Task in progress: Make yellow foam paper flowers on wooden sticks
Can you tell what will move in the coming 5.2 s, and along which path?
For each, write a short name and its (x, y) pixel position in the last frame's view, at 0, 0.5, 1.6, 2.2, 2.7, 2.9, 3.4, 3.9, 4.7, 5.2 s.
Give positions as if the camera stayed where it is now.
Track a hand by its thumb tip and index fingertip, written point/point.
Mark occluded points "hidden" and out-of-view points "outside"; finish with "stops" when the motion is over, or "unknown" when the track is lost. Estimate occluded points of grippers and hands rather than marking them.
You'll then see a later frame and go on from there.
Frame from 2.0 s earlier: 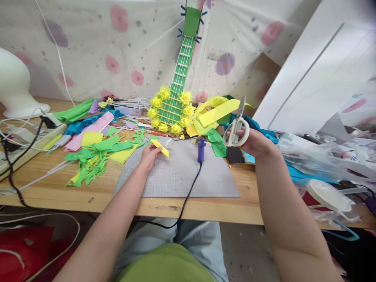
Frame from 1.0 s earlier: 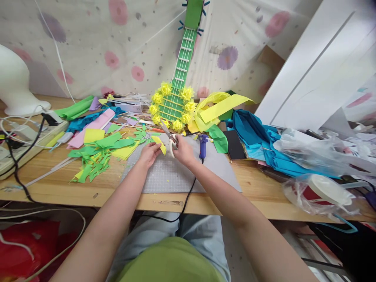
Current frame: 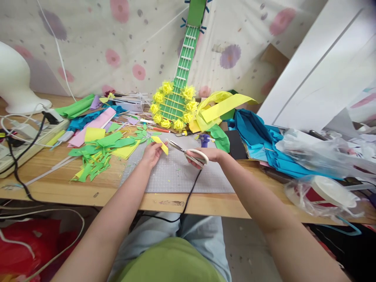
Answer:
white-handled scissors: (188, 153) (184, 154) (232, 128) (214, 131) (216, 136) stops
folded yellow foam strip: (161, 144) (162, 143) (162, 145) (162, 144) (161, 144) (162, 144) (166, 142) (166, 143) (169, 146) (168, 151)
piece of white double-sided tape: hidden hidden (168, 143) (168, 144) (170, 145) (171, 144) (180, 145) (176, 148) (173, 147) (180, 148)
left hand: (163, 144)/(160, 142) (163, 142)/(157, 141) (162, 141)/(158, 140) (163, 143)/(158, 141) (164, 143)/(159, 141) (165, 144)/(160, 140) (168, 144)/(165, 140) (171, 146)/(166, 144) (171, 146)/(169, 144) (167, 149)/(164, 141)
right hand: (185, 154)/(190, 163) (180, 153)/(185, 162) (227, 133)/(231, 136) (216, 138)/(218, 133) (173, 147)/(175, 140) (171, 148)/(173, 141) (179, 146)/(179, 142) (173, 146)/(171, 145) (173, 147)/(173, 148) (179, 150)/(180, 149)

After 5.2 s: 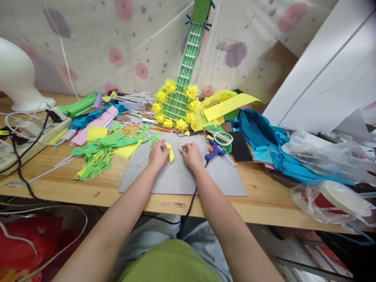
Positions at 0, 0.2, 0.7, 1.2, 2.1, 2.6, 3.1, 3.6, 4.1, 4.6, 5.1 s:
piece of white double-sided tape: (182, 148) (177, 145) (173, 146) (172, 147) (173, 148) (173, 146) (173, 150) (171, 155) (174, 149) stops
left hand: (169, 149)/(166, 141) (165, 144)/(163, 138) (171, 146)/(169, 139) (173, 148)/(169, 139) (172, 144)/(171, 142) (168, 147)/(167, 142) (171, 150)/(170, 150) (171, 153)/(169, 151) (169, 149)/(168, 149) stops
right hand: (181, 150)/(181, 149) (178, 148)/(178, 148) (175, 151)/(175, 150) (174, 154)/(173, 150) (175, 154)/(173, 150) (179, 148)/(179, 142) (176, 151)/(174, 150) (171, 154)/(172, 153) (176, 149)/(177, 149) (176, 150)/(177, 150) (180, 148)/(180, 148)

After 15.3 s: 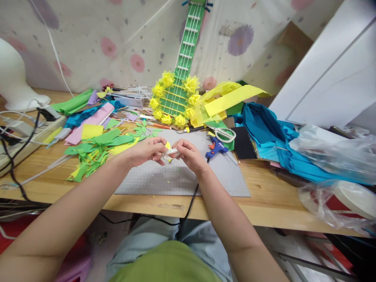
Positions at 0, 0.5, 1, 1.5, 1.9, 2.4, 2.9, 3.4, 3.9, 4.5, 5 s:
right hand: (178, 147)/(180, 152) (175, 149)/(176, 153) (174, 151)/(176, 153) (175, 152)/(177, 153) (176, 153)/(178, 154) (171, 157)/(173, 155) (172, 155)/(175, 154) (177, 153)/(178, 152) (176, 154)/(177, 152) (171, 154)/(174, 154) (176, 156)/(175, 155)

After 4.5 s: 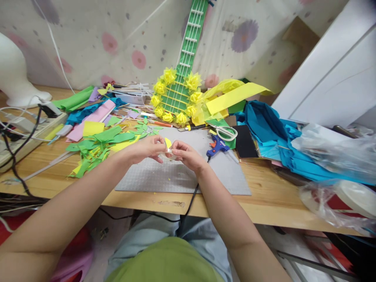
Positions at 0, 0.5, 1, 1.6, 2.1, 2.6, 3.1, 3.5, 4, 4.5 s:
piece of white double-sided tape: (168, 153) (170, 154) (169, 153) (168, 146) (169, 148) (170, 149) (172, 150) (171, 148) (171, 149) (165, 131)
left hand: (169, 150)/(165, 147) (169, 151)/(166, 147) (170, 151)/(163, 147) (168, 136)/(166, 137) (168, 147)/(169, 150) (167, 148)/(167, 150) (169, 150)/(168, 153) (175, 146)/(168, 149) (180, 151)/(176, 152) (165, 132)/(162, 134)
right hand: (172, 151)/(175, 152) (177, 153)/(176, 153) (175, 153)/(175, 152) (173, 146)/(177, 147) (172, 147)/(177, 148) (170, 150)/(174, 150) (174, 148)/(180, 148) (173, 147)/(179, 148) (172, 146)/(179, 146) (187, 138)/(193, 141)

